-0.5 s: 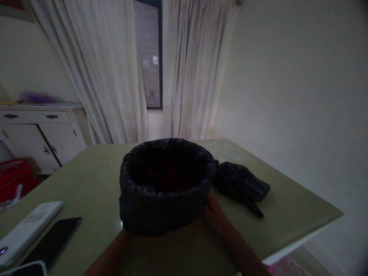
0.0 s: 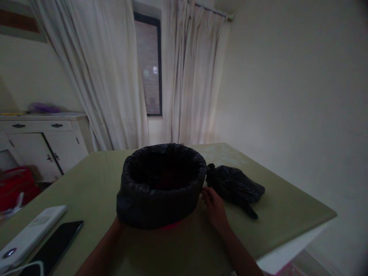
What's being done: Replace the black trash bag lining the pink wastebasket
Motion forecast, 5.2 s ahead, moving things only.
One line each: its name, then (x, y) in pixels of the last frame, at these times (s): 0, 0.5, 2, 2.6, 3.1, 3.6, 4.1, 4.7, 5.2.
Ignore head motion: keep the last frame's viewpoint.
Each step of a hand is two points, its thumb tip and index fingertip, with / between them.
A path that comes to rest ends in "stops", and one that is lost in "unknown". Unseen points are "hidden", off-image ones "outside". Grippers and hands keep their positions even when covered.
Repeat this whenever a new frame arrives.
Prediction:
black trash bag: (162, 185) (162, 186) (159, 148) (110, 128) (78, 127) (90, 176) stops
black trash bag: (236, 186) (236, 186) (236, 186) (236, 186) (236, 186) (236, 186) (231, 175) (199, 119) (182, 182)
right hand: (203, 190)/(199, 191) (213, 166)/(207, 170) (183, 111)/(184, 112) (117, 71)/(122, 76) (124, 105)/(127, 107) (210, 144)/(209, 145) (232, 169)/(230, 168) (220, 96)/(215, 98) (173, 179)/(173, 157)

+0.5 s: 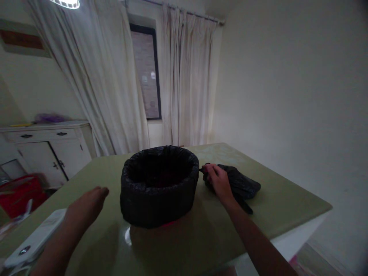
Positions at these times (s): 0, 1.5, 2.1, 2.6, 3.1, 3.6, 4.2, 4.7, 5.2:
black trash bag: (159, 186) (153, 150) (109, 134) (82, 135) (93, 178) stops
black trash bag: (237, 185) (237, 185) (237, 185) (237, 185) (237, 185) (224, 172) (185, 123) (168, 176) (169, 174)
right hand: (206, 165)/(202, 169) (176, 115)/(177, 116) (114, 84)/(119, 88) (122, 113)/(125, 115) (205, 144)/(205, 145) (227, 167)/(225, 166) (207, 100)/(204, 101) (168, 177)/(168, 158) (182, 164)/(182, 158)

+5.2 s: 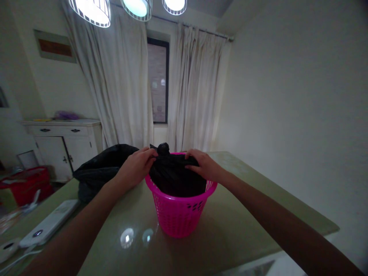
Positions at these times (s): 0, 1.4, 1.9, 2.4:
black trash bag: (175, 173) (155, 174) (159, 197) (188, 188)
left hand: (156, 158)/(159, 160) (125, 159)/(124, 156) unknown
right hand: (186, 167)/(186, 161) (238, 190)/(237, 193) (233, 188)/(237, 186) (223, 173)/(223, 174)

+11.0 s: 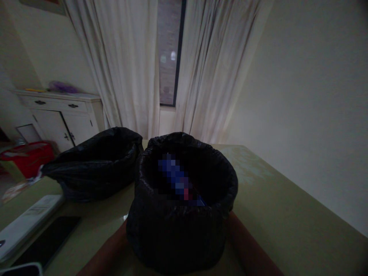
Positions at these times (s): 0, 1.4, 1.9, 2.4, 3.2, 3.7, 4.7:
black trash bag: hidden (177, 184) (178, 187) (203, 200) (209, 192) (196, 160) (196, 207)

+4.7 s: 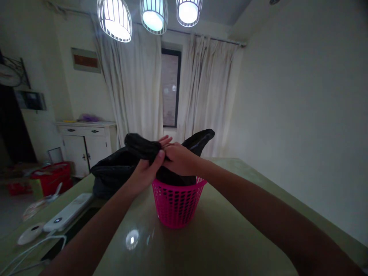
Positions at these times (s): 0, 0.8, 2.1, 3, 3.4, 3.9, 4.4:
black trash bag: (178, 175) (180, 164) (174, 174) (169, 169) (163, 165) (164, 167) (165, 169)
left hand: (164, 154)/(166, 146) (140, 133)/(167, 141) (168, 152)/(171, 140) (164, 145)/(167, 148) unknown
right hand: (159, 161)/(157, 158) (197, 151)/(190, 139) (158, 152)/(163, 148) (170, 163)/(169, 155) (163, 169)/(157, 146) (169, 157)/(163, 157) (180, 163)/(178, 158)

